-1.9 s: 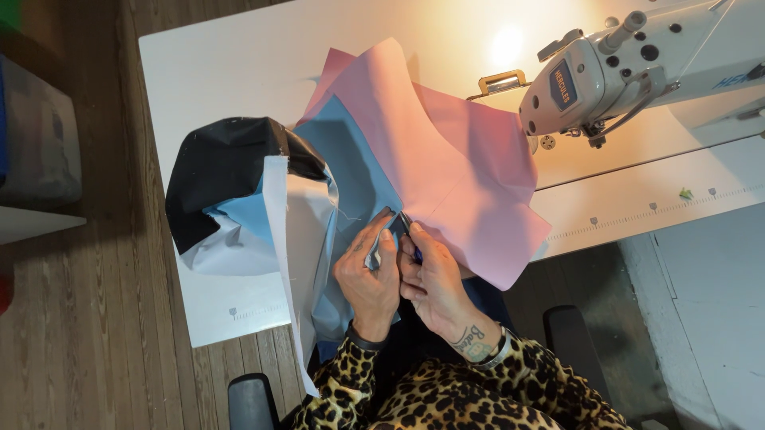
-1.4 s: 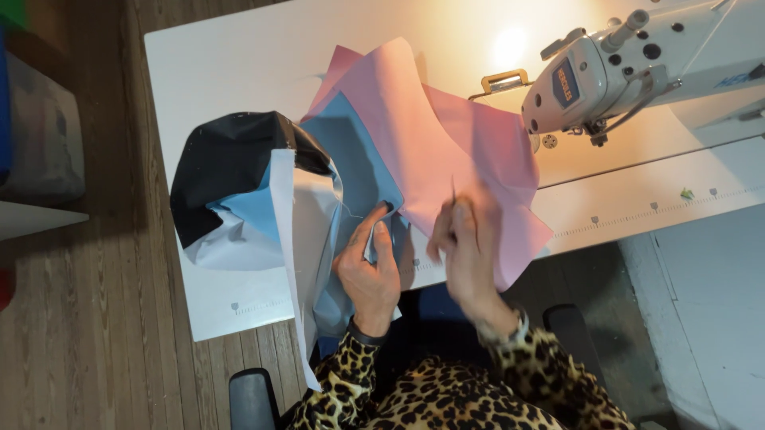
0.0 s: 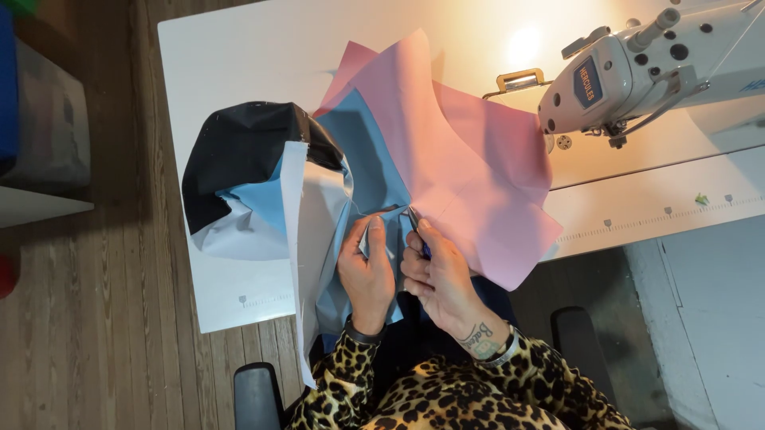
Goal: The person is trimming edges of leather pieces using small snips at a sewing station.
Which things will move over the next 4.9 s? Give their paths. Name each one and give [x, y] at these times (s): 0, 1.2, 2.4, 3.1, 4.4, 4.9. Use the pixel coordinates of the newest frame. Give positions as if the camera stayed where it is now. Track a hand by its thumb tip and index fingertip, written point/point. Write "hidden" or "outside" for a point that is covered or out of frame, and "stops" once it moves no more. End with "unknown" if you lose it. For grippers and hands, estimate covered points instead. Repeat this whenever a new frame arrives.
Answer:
small blue-handled thread snips: [418, 232] [417, 230] [434, 181] hidden [417, 228] [420, 230]
left hand: [373, 220]/[380, 216] [371, 221]/[377, 218] [363, 225]/[358, 203] [396, 212]/[389, 206] [400, 215]/[400, 208] [397, 215]/[398, 212]
right hand: [427, 221]/[418, 246] [424, 218]/[415, 244] [434, 180]/[434, 187] [463, 211]/[451, 234] [430, 222]/[422, 248] [431, 221]/[424, 249]

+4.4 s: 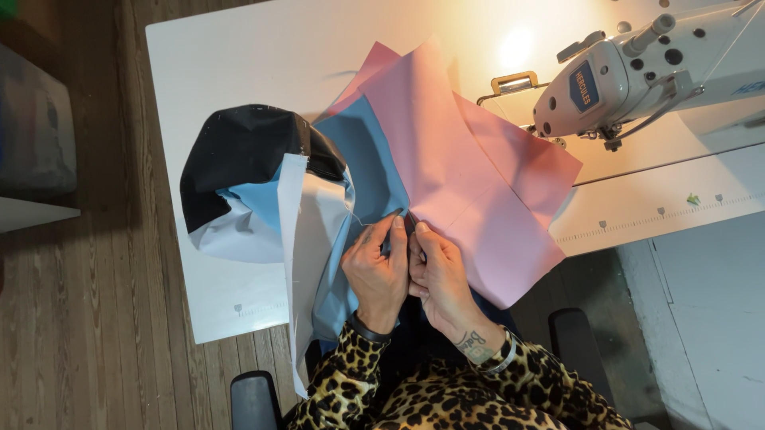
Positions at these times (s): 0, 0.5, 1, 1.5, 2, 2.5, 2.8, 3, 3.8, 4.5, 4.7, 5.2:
small blue-handled thread snips: [414, 232] [416, 234] [417, 241] [445, 178] [434, 208] [422, 237] [423, 234] [423, 234] [461, 190] [449, 173] [457, 213] [419, 229]
right hand: [426, 226]/[418, 252] [428, 225]/[420, 253] [425, 230]/[420, 256] [453, 178]/[444, 199] [453, 175]/[443, 191] [431, 228]/[422, 252] [430, 223]/[424, 248] [429, 222]/[424, 247] [468, 183]/[452, 201] [454, 176]/[444, 196] [458, 200]/[447, 223] [427, 220]/[419, 245]

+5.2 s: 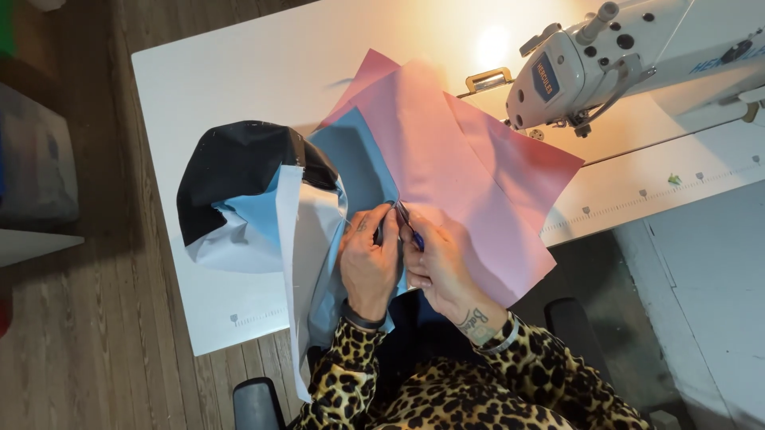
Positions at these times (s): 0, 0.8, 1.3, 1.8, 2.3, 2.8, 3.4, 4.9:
small blue-handled thread snips: [410, 226] [415, 228] [410, 223] [413, 226] [413, 223] [413, 223] [413, 221] [431, 154]
right hand: [417, 217]/[411, 241] [419, 217]/[413, 238] [414, 214]/[411, 235] [415, 216]/[411, 236] [417, 212]/[414, 232] [416, 216]/[414, 237] [417, 212]/[413, 232] [438, 155]/[433, 179]

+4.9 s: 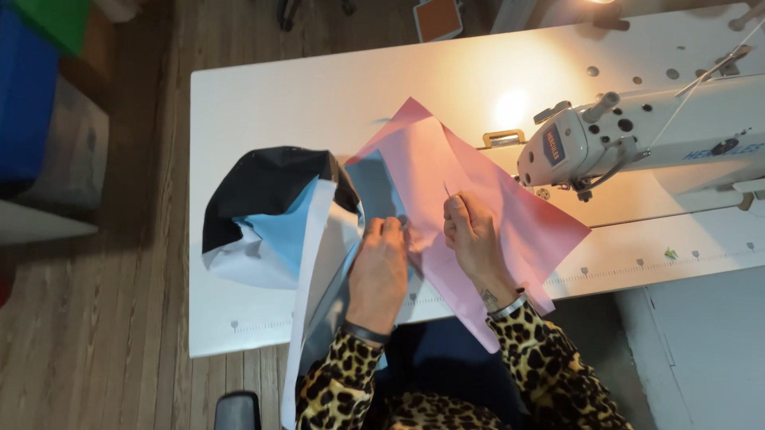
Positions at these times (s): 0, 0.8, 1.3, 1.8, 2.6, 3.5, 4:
small blue-handled thread snips: [449, 197] [411, 196] [412, 249] [409, 251] stops
sewn pink, blue, white and black leather piece: [384, 201] [356, 209] [363, 205] [370, 212] stops
left hand: [401, 245]/[394, 236] [379, 232]/[375, 234] [382, 233]/[380, 230] [388, 241]/[388, 235] [390, 242]/[390, 239] stops
right hand: [455, 198]/[448, 219] [415, 193]/[420, 219] [418, 241]/[411, 263] [414, 242]/[410, 264] [414, 243]/[413, 269] stops

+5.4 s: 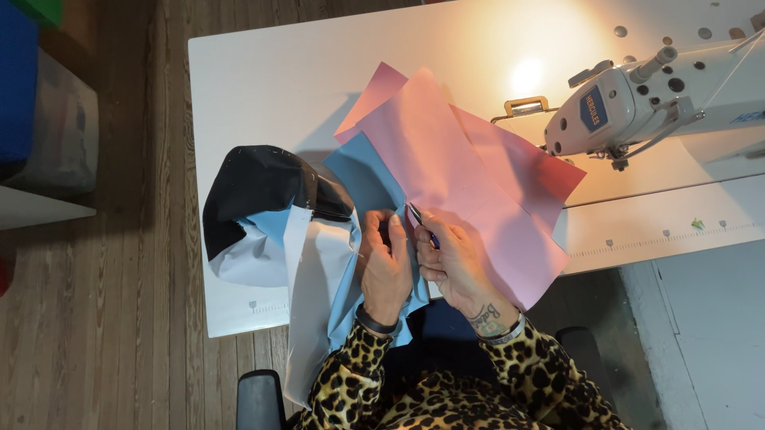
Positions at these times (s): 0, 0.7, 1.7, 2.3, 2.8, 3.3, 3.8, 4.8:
small blue-handled thread snips: [423, 225] [418, 229] [447, 209] [424, 227] [423, 228] [419, 219] [440, 204] [432, 182]
right hand: [427, 217]/[425, 239] [422, 217]/[422, 241] [453, 204]/[446, 225] [429, 216]/[424, 239] [430, 218]/[426, 240] [426, 210]/[422, 236] [444, 204]/[438, 227] [444, 180]/[433, 200]

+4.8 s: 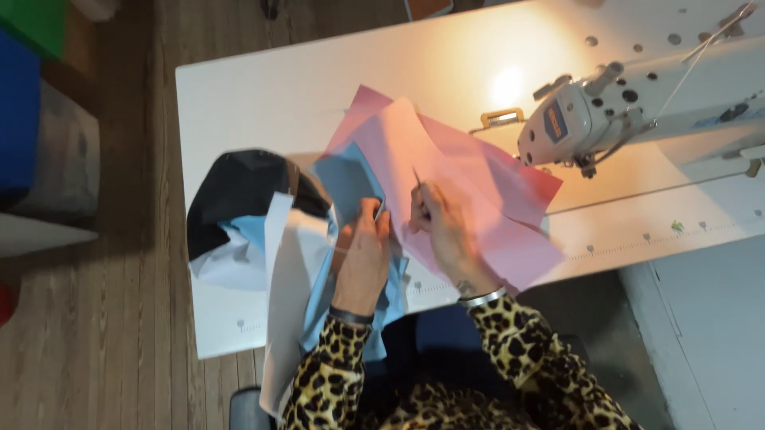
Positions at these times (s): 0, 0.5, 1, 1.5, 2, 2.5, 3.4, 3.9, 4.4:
small blue-handled thread snips: [420, 188] [428, 184] [412, 226] [405, 225] [403, 223] [434, 194] [409, 230] [403, 225] [401, 226]
left hand: [387, 214]/[379, 211] [377, 227]/[372, 216] [383, 218]/[385, 214] [387, 220]/[391, 216] [386, 223]/[389, 220] [395, 218]/[381, 195] [384, 220]/[372, 209] [386, 221]/[389, 213] [386, 221]/[389, 214]
right hand: [430, 186]/[421, 205] [436, 185]/[432, 208] [416, 223]/[409, 244] [412, 214]/[408, 239] [414, 216]/[410, 240] [435, 204]/[430, 207] [416, 223]/[410, 247] [408, 216]/[406, 240] [408, 215]/[406, 241]

